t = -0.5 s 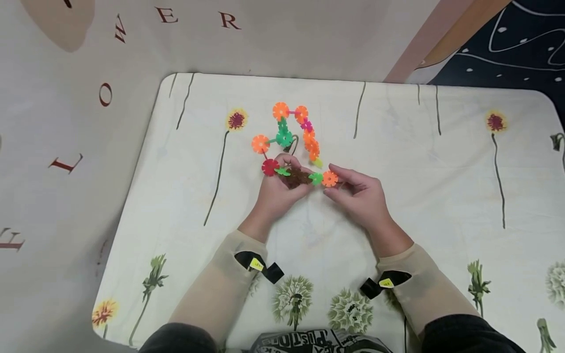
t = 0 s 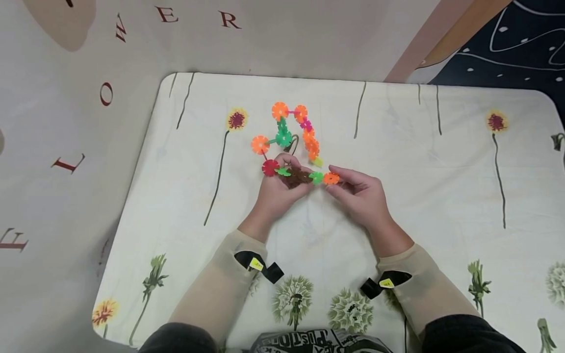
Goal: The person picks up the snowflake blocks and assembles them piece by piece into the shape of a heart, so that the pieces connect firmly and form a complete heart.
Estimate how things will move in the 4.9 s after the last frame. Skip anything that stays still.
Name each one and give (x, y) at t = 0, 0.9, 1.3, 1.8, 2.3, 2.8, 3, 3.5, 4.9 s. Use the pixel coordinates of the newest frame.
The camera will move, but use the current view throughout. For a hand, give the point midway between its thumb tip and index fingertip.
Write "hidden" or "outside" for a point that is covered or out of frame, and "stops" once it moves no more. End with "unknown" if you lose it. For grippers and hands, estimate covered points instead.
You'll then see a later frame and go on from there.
colorful snowflake block heart assembly: (290, 147) (289, 147) (290, 147) (293, 148) (291, 148) (288, 143) (287, 143) (269, 136) (266, 136)
orange snowflake block: (331, 179) (326, 182) (325, 183) (325, 185) (323, 185) (319, 182) (320, 180) (309, 167) (304, 163)
orange snowflake block: hidden hidden (311, 144) (311, 144) (311, 144) (311, 144) (311, 144) (311, 144) (314, 158)
left hand: (300, 176) (299, 176) (299, 178) (300, 181) (299, 180) (300, 176) (302, 174) (290, 164) (286, 161)
right hand: (323, 179) (318, 181) (317, 182) (317, 186) (315, 184) (312, 182) (313, 180) (310, 180) (310, 158)

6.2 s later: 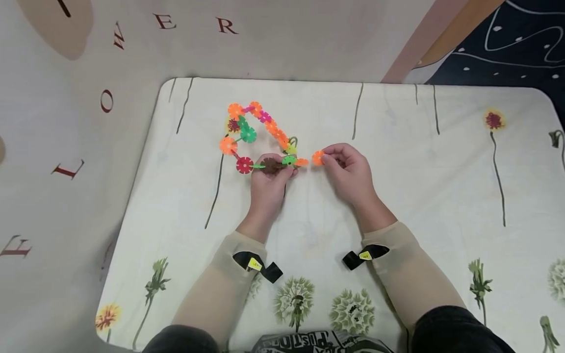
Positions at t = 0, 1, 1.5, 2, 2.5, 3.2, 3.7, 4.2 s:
colorful snowflake block heart assembly: (260, 140) (262, 140) (261, 145) (270, 144) (282, 145) (298, 135) (302, 132) (306, 132)
orange snowflake block: (301, 163) (302, 166) (297, 163) (299, 175) (302, 185) (303, 174) (302, 173) (299, 170)
orange snowflake block: (319, 158) (312, 164) (307, 164) (309, 178) (311, 190) (312, 180) (308, 178) (305, 176)
left hand: (281, 162) (284, 163) (285, 163) (289, 170) (295, 179) (294, 167) stops
right hand: (315, 156) (310, 162) (305, 164) (315, 148) (304, 151) (315, 146) (315, 148) (313, 154)

